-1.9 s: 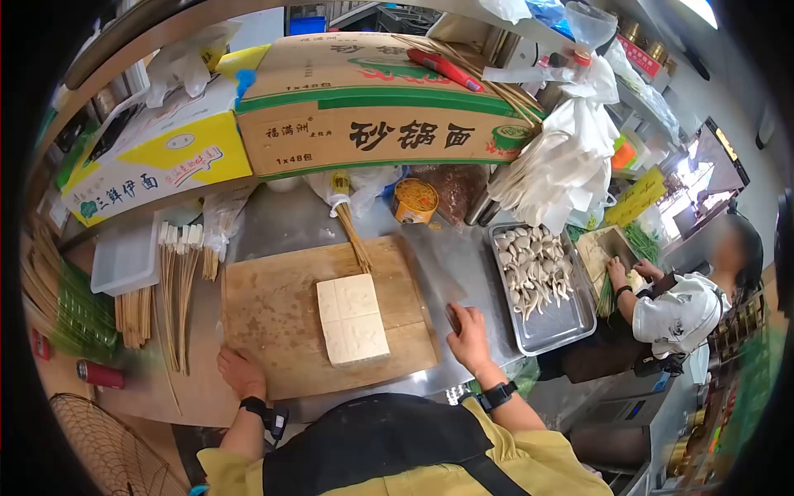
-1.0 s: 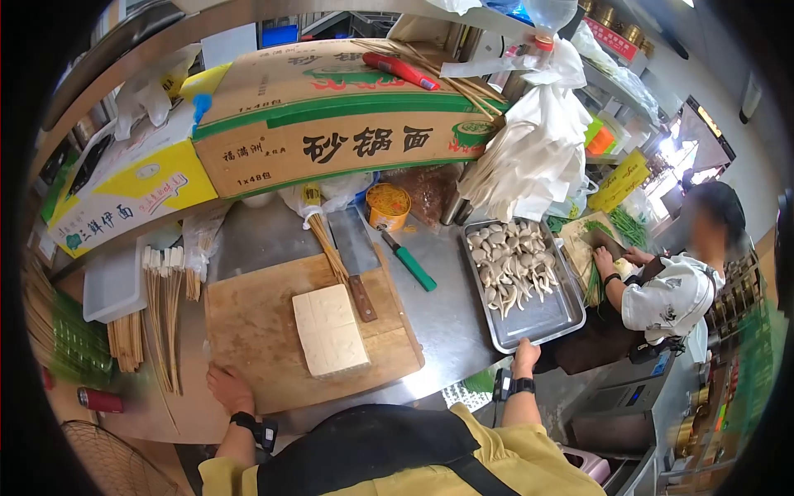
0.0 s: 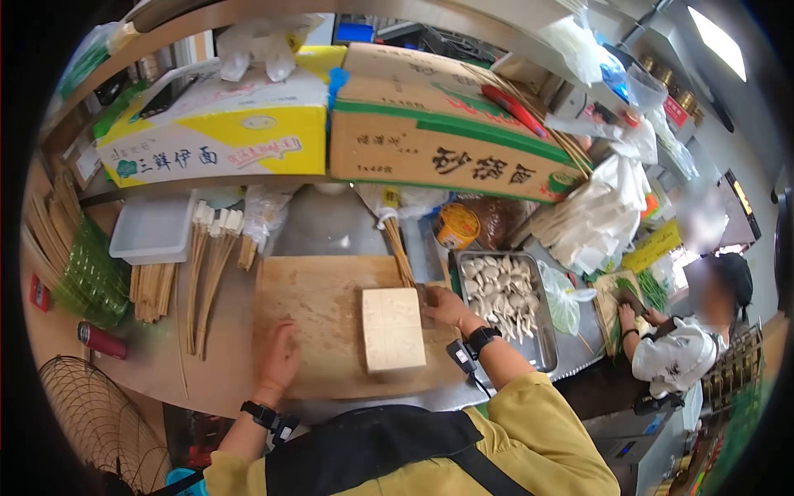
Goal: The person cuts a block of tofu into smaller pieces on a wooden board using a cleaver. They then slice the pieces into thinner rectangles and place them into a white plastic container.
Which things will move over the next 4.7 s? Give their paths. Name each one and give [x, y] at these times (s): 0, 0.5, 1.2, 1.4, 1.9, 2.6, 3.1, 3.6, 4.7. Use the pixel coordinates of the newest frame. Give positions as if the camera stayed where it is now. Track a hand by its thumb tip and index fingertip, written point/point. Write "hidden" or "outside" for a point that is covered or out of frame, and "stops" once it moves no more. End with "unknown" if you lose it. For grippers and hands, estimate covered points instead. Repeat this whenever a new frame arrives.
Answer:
cleaver with wooden handle: [419, 267] [450, 290] [491, 333] [465, 304] [442, 295] [444, 331] [423, 322] [413, 316] [408, 318]
left hand: [295, 346]/[295, 326] [353, 292]/[360, 289] [361, 262]/[370, 263] [355, 308]/[358, 294] [343, 316]/[347, 298] [355, 319]/[354, 291] [331, 312]/[332, 294] [363, 330]/[366, 319] [363, 325]/[366, 317]
right hand: [424, 311]/[427, 289] [451, 342]/[461, 341] [458, 382]/[459, 375] [441, 357]/[443, 355] [438, 359]/[439, 355] [437, 396]/[444, 397] [468, 357]/[476, 356] [451, 320]/[456, 314] [445, 322]/[453, 317]

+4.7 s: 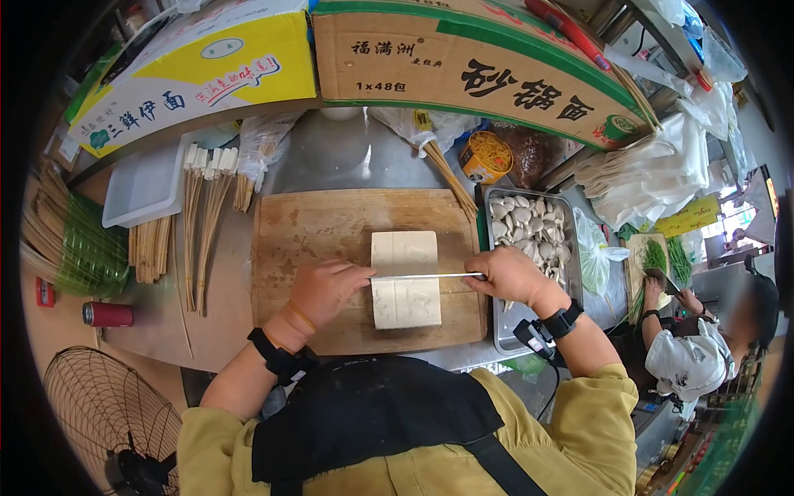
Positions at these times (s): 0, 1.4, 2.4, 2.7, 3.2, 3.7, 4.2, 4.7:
cleaver with wooden handle: [422, 277] [498, 324] [476, 347] [469, 353] [449, 315] [415, 273] [416, 287] [414, 298]
tofu block: [406, 280] [406, 280] [424, 307] [421, 305] [388, 266] [387, 276] stops
tofu half block: hidden [407, 255] [455, 238] stops
left hand: [367, 284]/[371, 275] [383, 241]/[376, 237] [412, 336]/[447, 291] [403, 328]/[436, 293] [383, 257]/[351, 222] [382, 286]/[381, 276] [226, 311]/[232, 289] [357, 276]/[358, 250]
right hand: [467, 282]/[477, 275] [484, 376]/[483, 378] [464, 393]/[462, 394] [453, 397]/[451, 401] [447, 366]/[451, 374] [415, 331]/[428, 331] [421, 342]/[433, 344] [412, 349]/[424, 352]

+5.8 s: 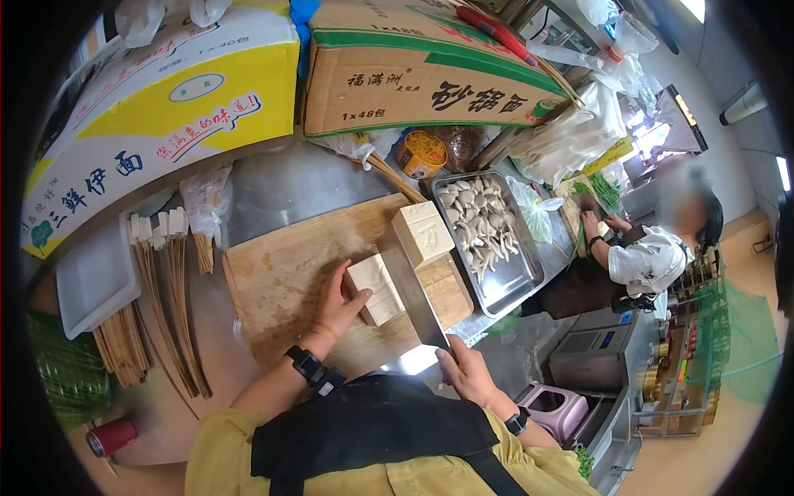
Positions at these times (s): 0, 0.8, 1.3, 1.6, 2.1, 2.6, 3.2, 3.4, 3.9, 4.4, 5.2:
left hand: [367, 293]/[350, 263] [369, 293]/[350, 261] [370, 292]/[350, 261] [369, 293]/[349, 261] [368, 291]/[346, 262] [366, 295]/[345, 265] [374, 300]/[362, 258] [375, 301]/[362, 258] [378, 306]/[369, 261] [371, 293]/[349, 257] [372, 293]/[354, 261]

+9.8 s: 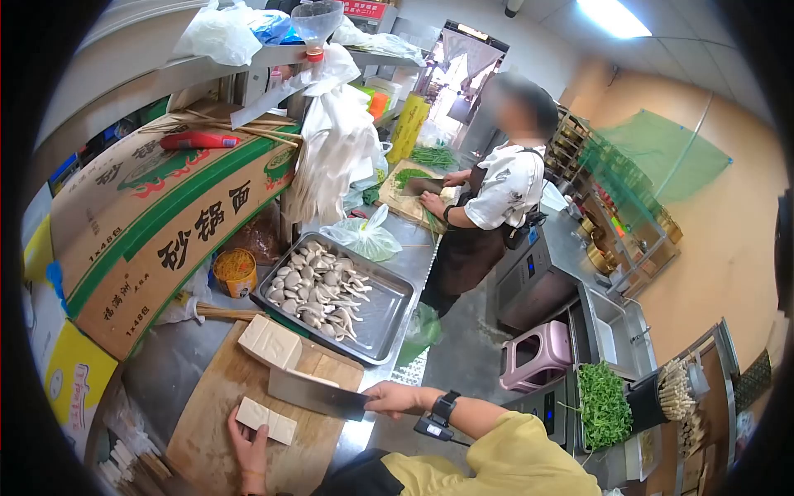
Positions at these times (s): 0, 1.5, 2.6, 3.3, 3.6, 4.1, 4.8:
cleaver with wooden handle: [320, 396] [355, 378] [309, 397] [302, 403] [292, 388] [272, 430] [335, 394]
left hand: [264, 430]/[238, 408] [261, 397]/[253, 375] [276, 451]/[257, 406] [255, 448]/[251, 431] [254, 445]/[243, 435] [260, 435]/[245, 426] [259, 409]/[242, 396]
right hand: [366, 408]/[360, 410] [401, 412]/[406, 414] [357, 428]/[361, 431] [341, 425]/[350, 423] [337, 421]/[342, 419] [324, 459]/[319, 451] [372, 434]/[370, 433]

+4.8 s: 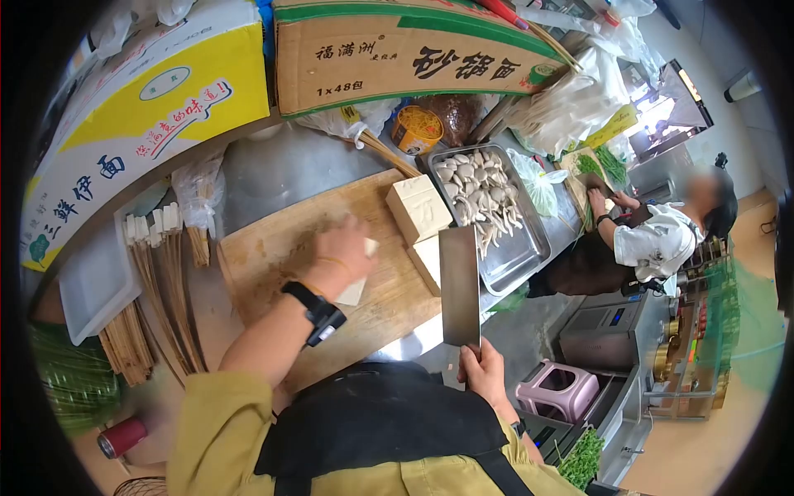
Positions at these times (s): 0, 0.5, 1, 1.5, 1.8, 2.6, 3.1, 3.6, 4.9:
cleaver with wooden handle: [460, 291] [430, 283] [426, 265] [390, 279] [381, 287] [378, 289] [375, 291] [371, 294] [385, 281]
tofu block: [354, 273] [327, 275] [377, 267] [371, 277] [379, 275] stops
left hand: [375, 256]/[364, 234] [312, 268]/[350, 258] [377, 288]/[374, 243] [346, 287]/[343, 268] [348, 284]/[341, 271] stops
right hand: [464, 349]/[460, 347] [449, 340]/[450, 342] [446, 327]/[448, 331] [419, 341]/[418, 335] [415, 346]/[419, 341] [410, 346]/[417, 342] [407, 349]/[412, 336] [402, 349]/[407, 337] [417, 339]/[423, 331]

